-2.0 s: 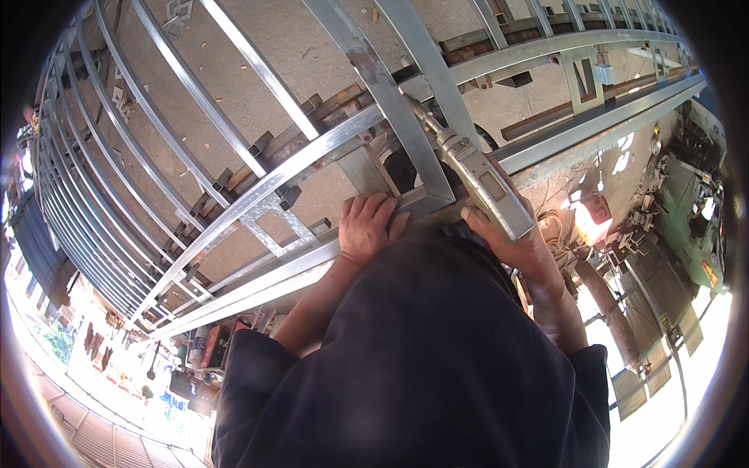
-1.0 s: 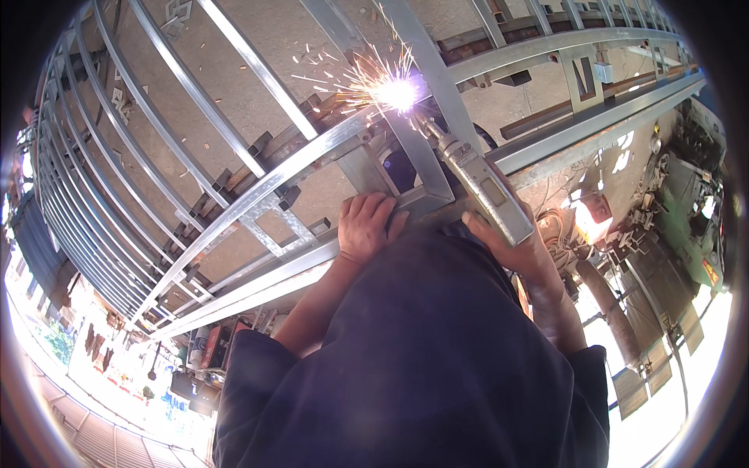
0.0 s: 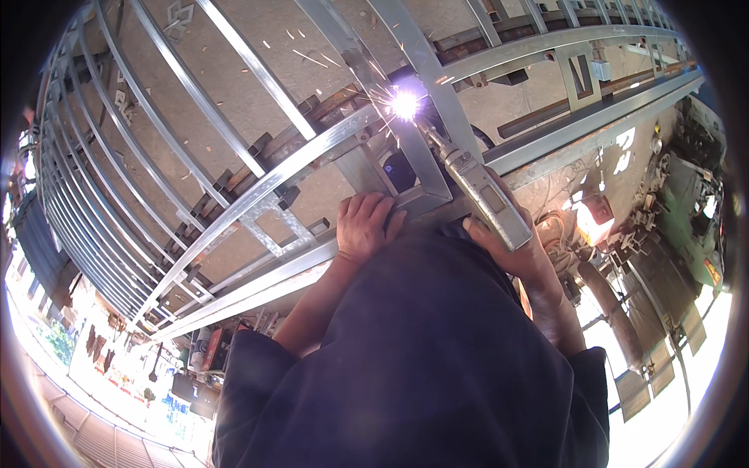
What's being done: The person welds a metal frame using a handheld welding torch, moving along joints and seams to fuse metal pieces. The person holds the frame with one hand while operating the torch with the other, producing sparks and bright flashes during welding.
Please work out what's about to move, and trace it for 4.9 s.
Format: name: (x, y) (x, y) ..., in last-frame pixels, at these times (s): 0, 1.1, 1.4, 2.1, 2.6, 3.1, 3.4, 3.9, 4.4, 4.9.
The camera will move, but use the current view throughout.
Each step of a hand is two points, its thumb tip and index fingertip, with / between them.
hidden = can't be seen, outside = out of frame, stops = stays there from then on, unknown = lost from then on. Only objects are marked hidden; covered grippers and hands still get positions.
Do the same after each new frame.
silver handheld welding torch: (486, 197) (684, 222) hidden hidden outside outside outside outside outside outside
black torch cable with red tape: hidden (559, 268) (610, 280) (627, 285) (491, 280) (510, 319) (463, 324) (473, 342) (495, 347) (522, 361)
left hand: (399, 213)/(391, 202) (486, 243)/(485, 200) (518, 232)/(516, 187) (484, 254)/(472, 244) (397, 385)/(391, 378) (362, 443)/(356, 436) (350, 448)/(343, 440) (345, 452)/(338, 444) (344, 454)/(335, 447) (343, 457)/(332, 451)
right hand: (470, 223)/(481, 168) (647, 290)/(649, 205) unknown

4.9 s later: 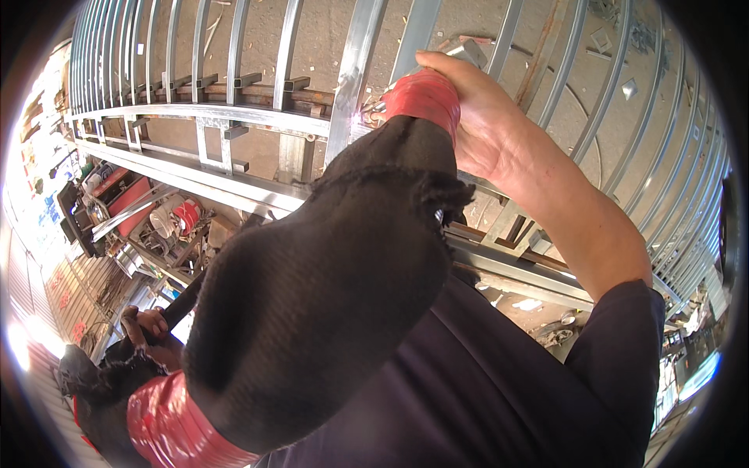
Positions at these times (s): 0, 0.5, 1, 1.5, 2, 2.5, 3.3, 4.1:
silver handheld welding torch: (439, 68) (442, 72) (438, 74) (443, 75) outside outside (347, 56) (336, 54)
black torch cable with red tape: (275, 357) (279, 363) (274, 368) (259, 357) (378, 355) (447, 393) (342, 418) (332, 408)
right hand: (419, 50)/(395, 80) (421, 54)/(396, 84) (421, 53)/(395, 86) (424, 72)/(408, 85) outside outside (325, 80)/(364, 100) (320, 80)/(347, 100)

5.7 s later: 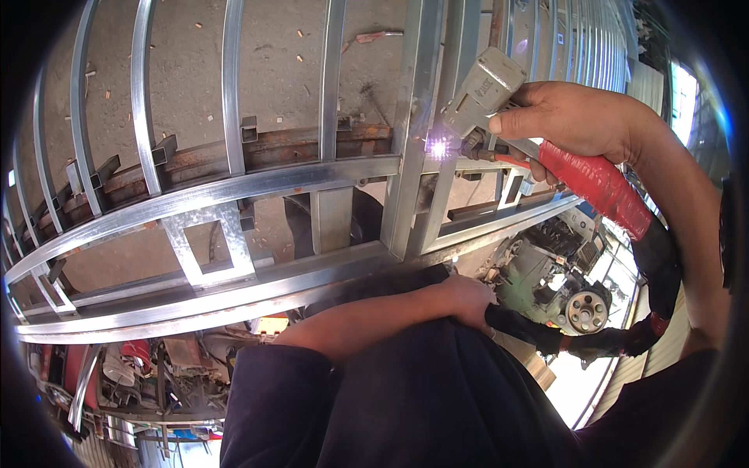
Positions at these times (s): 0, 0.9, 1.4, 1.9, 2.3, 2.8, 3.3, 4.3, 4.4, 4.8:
silver handheld welding torch: (483, 96) (535, 114) (580, 237) (479, 249) (479, 242) (479, 232) (479, 222) (477, 225) stops
black torch cable with red tape: (599, 344) (583, 346) (502, 308) (485, 309) (489, 301) stops
left hand: (488, 341)/(483, 313) (475, 335)/(469, 312) (440, 300)/(431, 284) (485, 151)/(482, 127) (465, 153)/(465, 137) (460, 152)/(460, 137) (461, 152)/(462, 138) (464, 155)/(465, 140) (469, 157)/(469, 142) (472, 149)/(471, 136)
right hand: (494, 128)/(503, 145) (548, 154)/(532, 144) (568, 259)/(555, 230) (470, 272)/(483, 234) (475, 260)/(475, 225) unknown

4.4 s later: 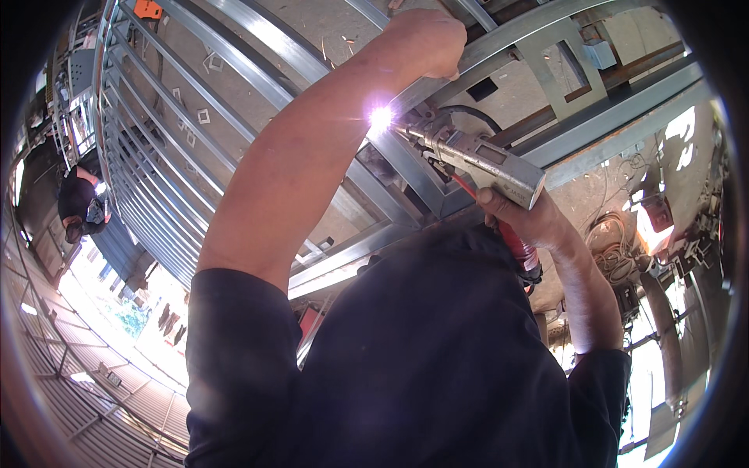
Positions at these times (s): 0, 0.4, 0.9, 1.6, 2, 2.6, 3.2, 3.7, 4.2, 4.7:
silver handheld welding torch: (489, 165) (490, 170) (494, 177) (590, 220) (597, 236) (599, 258) (586, 267) (591, 260) stops
black torch cable with red tape: (530, 274) (530, 276) (531, 279) (564, 294) (579, 305) (565, 307) (548, 307) stops
left hand: (448, 77)/(441, 58) (450, 63)/(447, 46) (448, 67)/(438, 50) (430, 202)/(414, 188) (428, 192)/(415, 173) (422, 195)/(449, 161) (421, 194)/(447, 162) (432, 197)/(445, 167) (433, 194)/(440, 163) (433, 191)/(440, 165)
right hand: (475, 196)/(470, 171) (479, 200)/(472, 172) (484, 209)/(477, 179) (575, 253)/(570, 222) (581, 267)/(580, 241) (578, 281)/(579, 256) (566, 291)/(565, 259) (572, 288)/(572, 253) stops

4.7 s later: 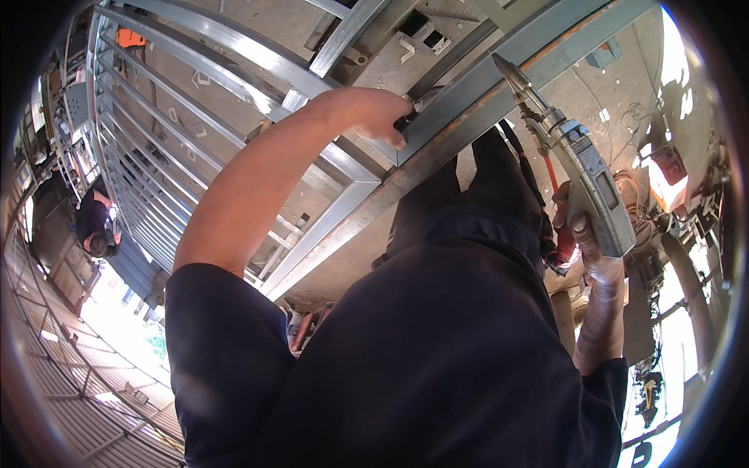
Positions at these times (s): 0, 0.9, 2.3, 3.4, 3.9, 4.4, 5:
silver handheld welding torch: (591, 185) hidden (379, 41) (377, 46) (371, 49) (368, 46) (366, 45)
black torch cable with red tape: (552, 255) (583, 316) (638, 426) (617, 462) outside outside outside
left hand: (396, 146)/(404, 121) (489, 229)/(479, 208) (450, 370)/(442, 366) (423, 380)/(437, 365) (416, 388)/(440, 368) stops

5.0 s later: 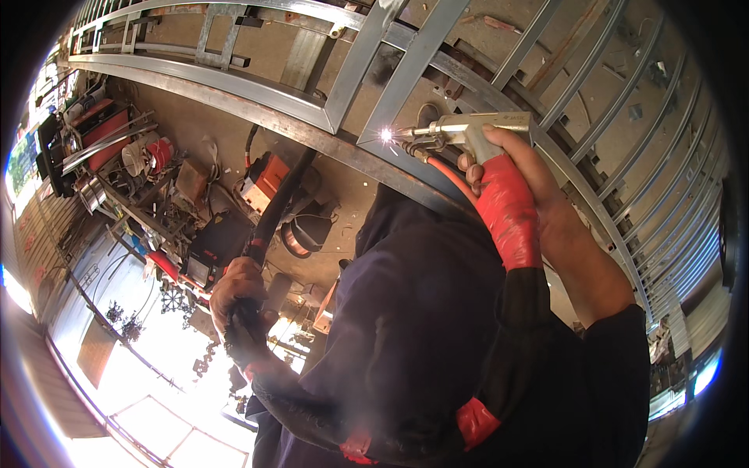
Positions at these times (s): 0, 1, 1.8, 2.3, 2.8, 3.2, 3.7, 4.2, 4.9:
silver handheld welding torch: (480, 128) (511, 144) (639, 229) (492, 378) (316, 227) (292, 191) (287, 173) (287, 162) (287, 158)
black torch cable with red tape: (410, 439) (395, 454) (316, 369) (304, 279) (294, 280) (344, 187) (337, 184) (332, 182) (328, 182)
left hand: (256, 316)/(257, 298) (280, 307)/(257, 292) (273, 211)/(283, 190) (274, 222)/(317, 209) (272, 244)/(300, 236) (249, 206)/(269, 206) (245, 191)/(263, 197) (239, 185)/(264, 191) (244, 185)/(265, 192)
right hand: (487, 127)/(469, 138) (525, 147)/(497, 153) (640, 272)/(628, 230) (493, 389)/(514, 341) (286, 220)/(339, 227) (268, 180)/(317, 193) (265, 161)/(314, 181) (266, 154)/(314, 176) (265, 151)/(313, 174)

